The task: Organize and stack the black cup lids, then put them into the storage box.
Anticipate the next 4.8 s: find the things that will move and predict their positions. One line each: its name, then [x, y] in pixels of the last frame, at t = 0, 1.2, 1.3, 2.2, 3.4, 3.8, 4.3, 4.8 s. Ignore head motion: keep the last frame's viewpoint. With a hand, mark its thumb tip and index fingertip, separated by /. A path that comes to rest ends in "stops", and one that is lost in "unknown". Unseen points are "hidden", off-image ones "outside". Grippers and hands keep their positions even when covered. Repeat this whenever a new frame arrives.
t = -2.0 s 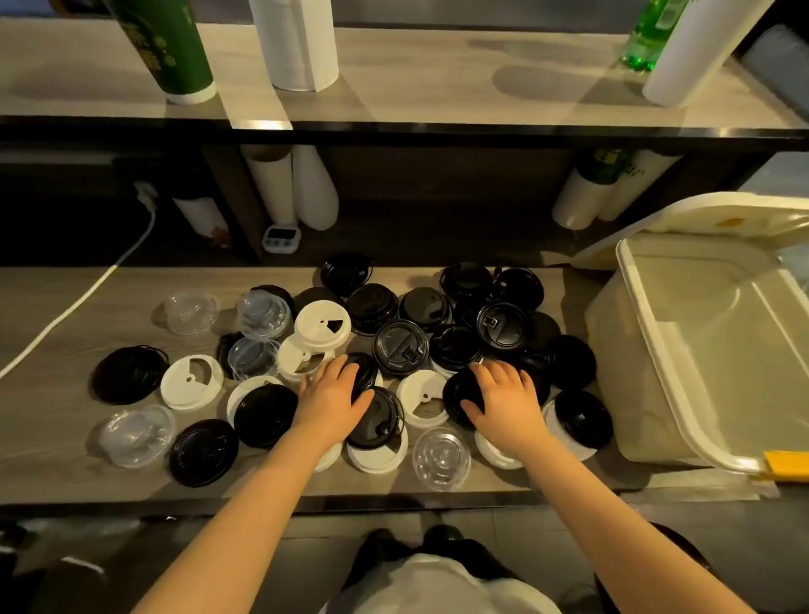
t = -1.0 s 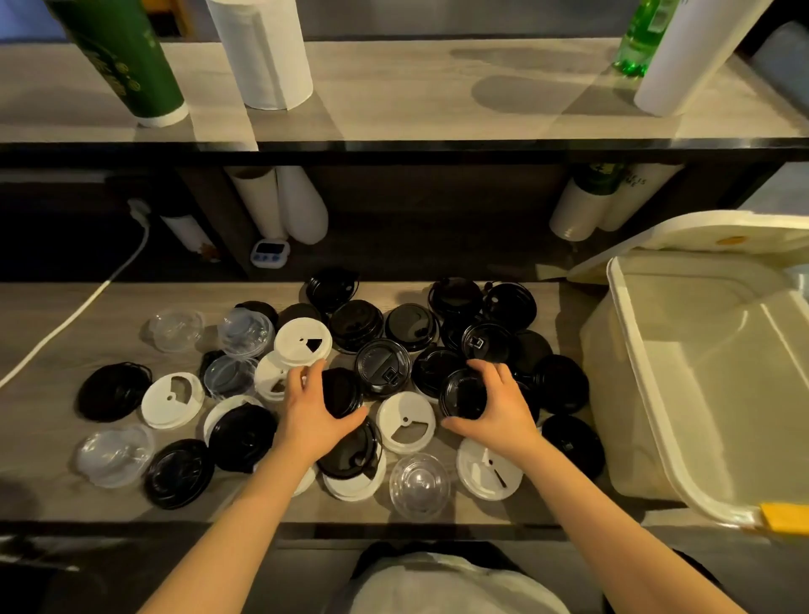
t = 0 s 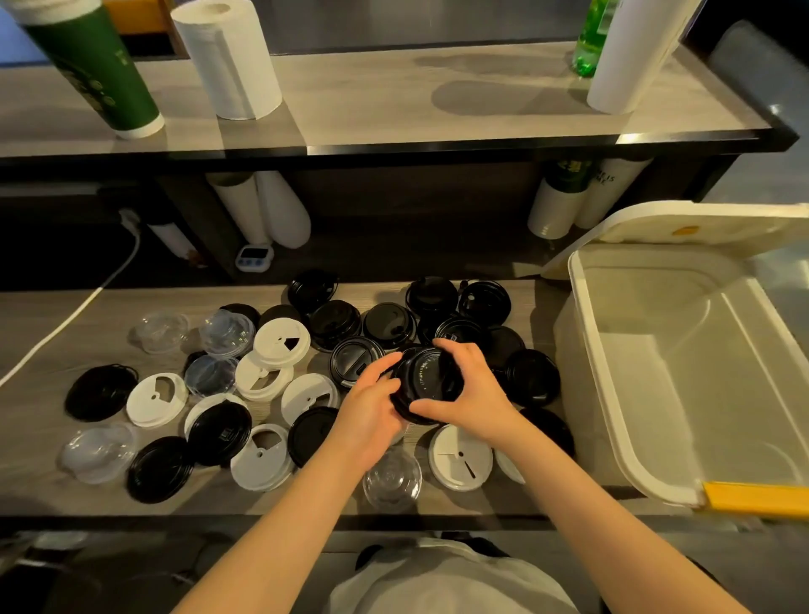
black cup lid: [415, 387] [363, 401] [339, 384] [278, 349] [604, 292] [645, 320] [594, 339] [598, 342]
black cup lid: [429, 380] [365, 396] [340, 382] [281, 347] hidden hidden hidden hidden
black cup lid: [356, 362] [356, 362] [356, 362] [352, 353] [601, 289] [642, 315] [590, 338] [594, 341]
left hand: [401, 379]/[407, 354] [350, 404]/[351, 391] [326, 389]/[326, 377] [272, 351]/[266, 338] [581, 283]/[578, 267] [602, 294]/[563, 273] [592, 301]/[596, 318] [591, 299]/[579, 313]
right hand: [409, 403]/[431, 339] [375, 390]/[378, 367] [372, 368]/[375, 357] [357, 342]/[367, 330] [614, 295]/[626, 259] [652, 310]/[664, 299] [595, 335]/[606, 335] [591, 359]/[605, 321]

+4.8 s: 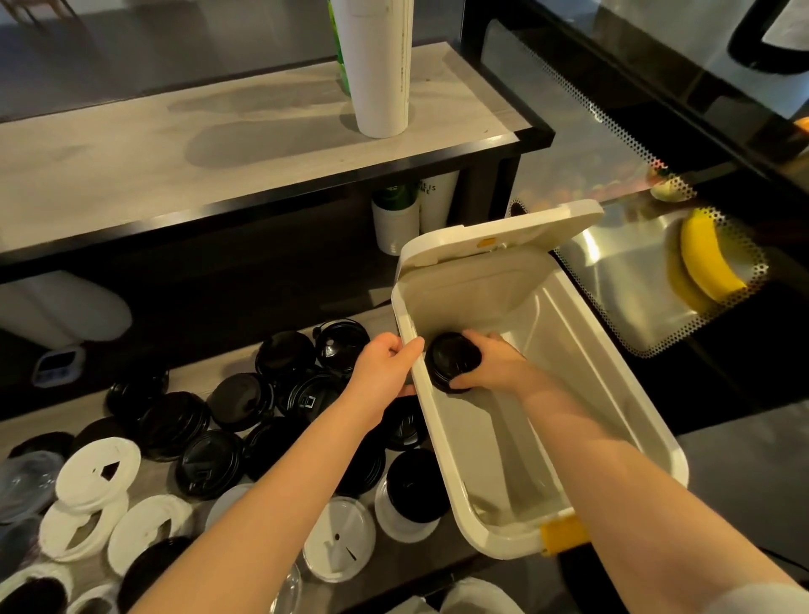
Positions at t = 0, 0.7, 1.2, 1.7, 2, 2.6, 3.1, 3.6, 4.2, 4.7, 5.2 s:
black cup lid: [209, 465] [209, 465] [209, 465] [208, 464] [208, 464] [215, 460] [207, 437] [327, 359] [389, 332] [385, 335] [417, 339]
black cup lid: [313, 398] [313, 398] [313, 398] [313, 398] [314, 405] [304, 398] [293, 386] [427, 333] [448, 351] [449, 358] [456, 367]
left hand: [417, 335]/[409, 354] [417, 338]/[406, 354] [349, 363]/[345, 357] [233, 446]/[227, 418] [215, 488]/[201, 441] [223, 484]/[211, 422] [222, 468]/[199, 396] [344, 395]/[325, 301] [408, 362]/[393, 279] [404, 364]/[384, 282] [437, 373]/[413, 274]
right hand: [451, 383]/[461, 334] [440, 390]/[449, 342] [443, 336]/[453, 321] [311, 409]/[313, 380] [317, 436]/[315, 386] [302, 439]/[290, 371] [263, 438]/[287, 356] [396, 369]/[438, 298] [435, 372]/[463, 341] [446, 391]/[448, 336] [444, 343]/[456, 316]

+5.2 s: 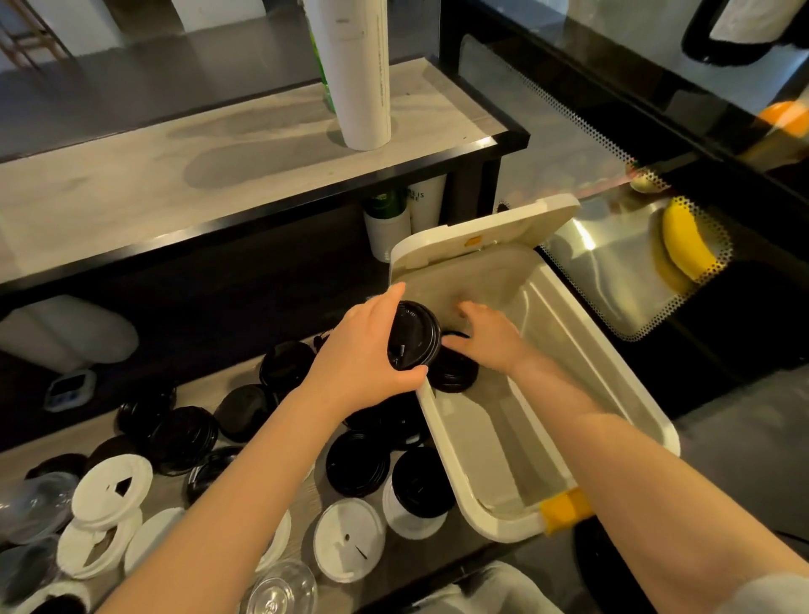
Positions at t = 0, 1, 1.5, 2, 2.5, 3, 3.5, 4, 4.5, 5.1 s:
black cup lid: [411, 335] [454, 344] [448, 357] [443, 360] [437, 363] [437, 363] [437, 363] [437, 363] hidden hidden
black cup lid: [289, 456] [289, 456] [289, 456] [289, 456] [290, 451] [288, 449] [254, 409] [350, 347] [353, 346] [402, 333]
black cup lid: [356, 463] [356, 463] [356, 463] [356, 463] [349, 463] [346, 462] [320, 401] [463, 325] [443, 356] [452, 364]
left hand: [432, 366]/[403, 274] [416, 358]/[395, 324] [417, 357]/[399, 324] [285, 425]/[276, 387] [294, 480]/[268, 428] [295, 478]/[264, 425] [263, 443]/[223, 376] [364, 379]/[319, 300] [378, 373]/[328, 303] [429, 365]/[373, 276]
right hand: [440, 340]/[450, 314] [458, 337]/[473, 336] [450, 338]/[472, 336] [351, 373]/[360, 340] [333, 491]/[350, 433] [330, 484]/[343, 428] [302, 432]/[321, 356] [447, 345]/[473, 297] [436, 374]/[445, 336] [428, 296]/[426, 296]

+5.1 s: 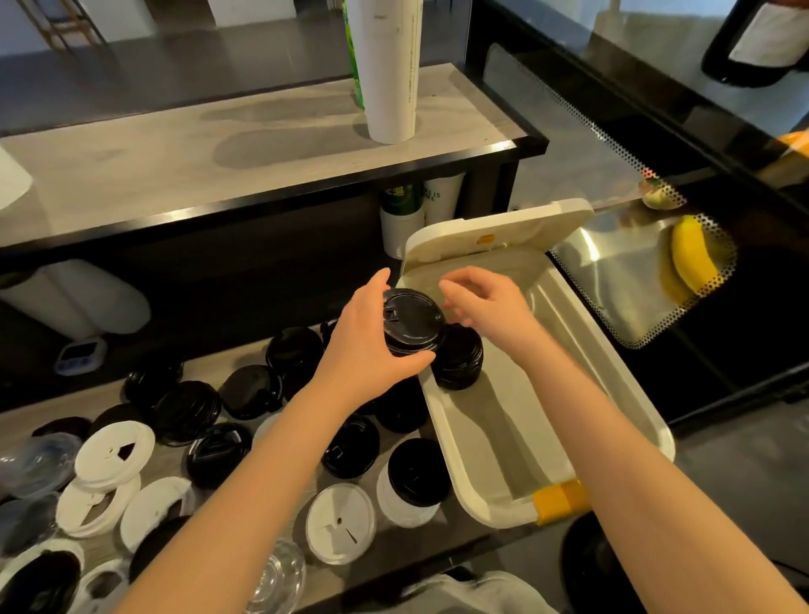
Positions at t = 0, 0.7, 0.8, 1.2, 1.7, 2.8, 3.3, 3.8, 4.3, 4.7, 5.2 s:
black cup lid: [411, 320] [462, 333] [457, 340] [452, 347] [453, 346] [445, 352] [445, 352] [445, 352] [445, 352] hidden hidden
black cup lid: [350, 447] [350, 447] [350, 447] [350, 447] [350, 447] [354, 443] [352, 432] [297, 355] [389, 314] [389, 320] [423, 322]
black cup lid: [420, 472] [420, 472] [420, 472] [420, 472] [420, 472] [408, 472] [397, 461] [339, 364] [470, 320] [448, 347] [461, 355]
left hand: [436, 351]/[388, 262] [437, 356]/[414, 319] [436, 355]/[412, 315] [436, 355]/[406, 310] [437, 355]/[411, 318] [361, 473]/[348, 425] [356, 457]/[345, 403] [307, 386]/[274, 313] [406, 337]/[370, 266] [411, 341]/[370, 273] [443, 348]/[406, 266]
right hand: [439, 286]/[437, 287] [478, 320]/[488, 324] [472, 325]/[484, 328] [452, 339]/[470, 309] [449, 358]/[462, 318] [415, 496]/[399, 427] [391, 496]/[399, 419] [313, 393]/[357, 313] [448, 341]/[479, 301] [436, 370]/[450, 331] [449, 293]/[449, 293]

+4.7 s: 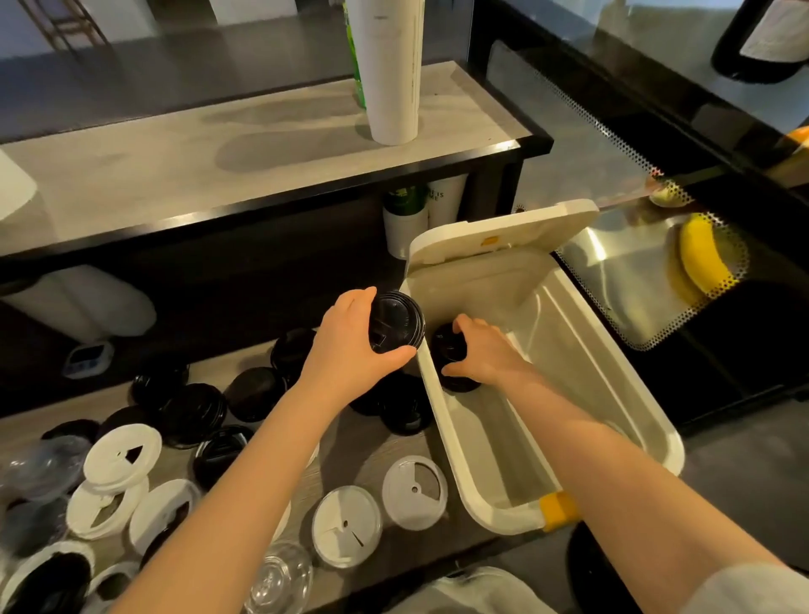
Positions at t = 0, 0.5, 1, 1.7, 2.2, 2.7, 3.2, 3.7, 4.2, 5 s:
black cup lid: [393, 323] [428, 326] [469, 322] [456, 344] stops
black cup lid: [453, 349] [466, 359] hidden hidden hidden hidden hidden hidden hidden hidden
black cup lid: [313, 386] [313, 386] [313, 386] [313, 386] [313, 386] [313, 386] [314, 386] [316, 386] [300, 375] [302, 401]
black cup lid with tab: [370, 385] [370, 385] [370, 385] [370, 385] [370, 385] [370, 385] [364, 387] [368, 394] [368, 403] [368, 403]
black cup lid: [407, 406] [407, 406] [407, 406] [407, 406] [407, 406] [407, 406] [409, 410] [410, 414] [412, 417] [328, 404]
left hand: [415, 345]/[374, 276] [448, 352]/[410, 269] [442, 355]/[417, 308] [437, 359]/[413, 317] [437, 357]/[416, 319] [324, 353]/[310, 321] [310, 398]/[293, 370] [325, 399]/[297, 362] [309, 394]/[278, 349] [311, 433]/[286, 365]
right hand: [441, 372]/[455, 332] [453, 296]/[453, 296] [486, 316]/[497, 314] [451, 342]/[469, 309] [452, 351]/[458, 309] [401, 321]/[403, 300] [350, 397]/[368, 363] [350, 420]/[368, 363] [382, 430]/[391, 372] [301, 390]/[324, 362]

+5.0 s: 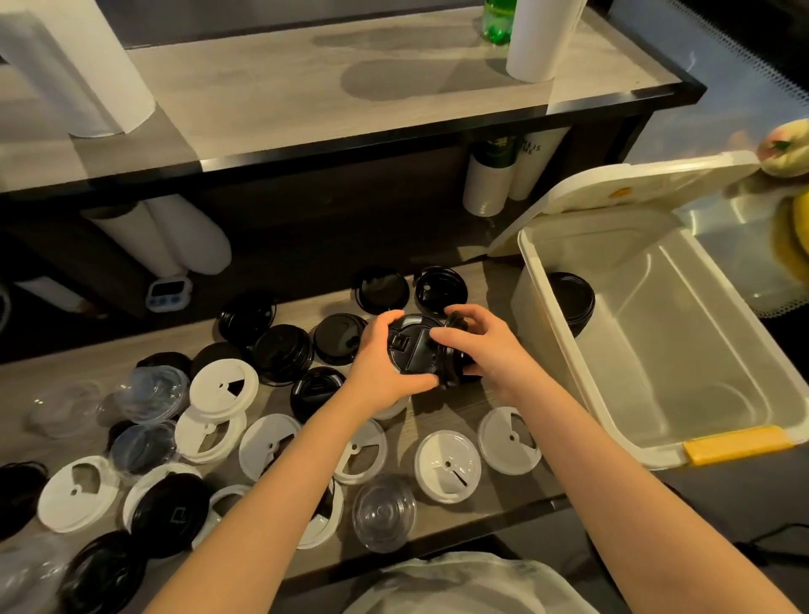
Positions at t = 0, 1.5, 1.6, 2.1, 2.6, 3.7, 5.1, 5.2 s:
black cup lid: [413, 346] [339, 390] [297, 389] [212, 398] [209, 402] [196, 411] [201, 441] [189, 449]
black cup lid: [319, 394] hidden hidden [320, 393] [317, 382] [216, 396] hidden hidden
black cup lid: hidden hidden hidden hidden [295, 411] [313, 400] [213, 426] [200, 434]
left hand: [435, 375]/[402, 308] [326, 391]/[323, 381] [284, 392]/[272, 381] [199, 401]/[183, 397] [204, 394]/[195, 385] [187, 402]/[190, 388] [189, 423]/[208, 405] [179, 434]/[198, 412]
right hand: [430, 332]/[441, 308] [371, 345]/[364, 353] [358, 356]/[360, 355] [311, 420]/[308, 360] [296, 416]/[301, 354] [316, 408]/[321, 365] [210, 476]/[198, 391] [195, 472]/[193, 394]

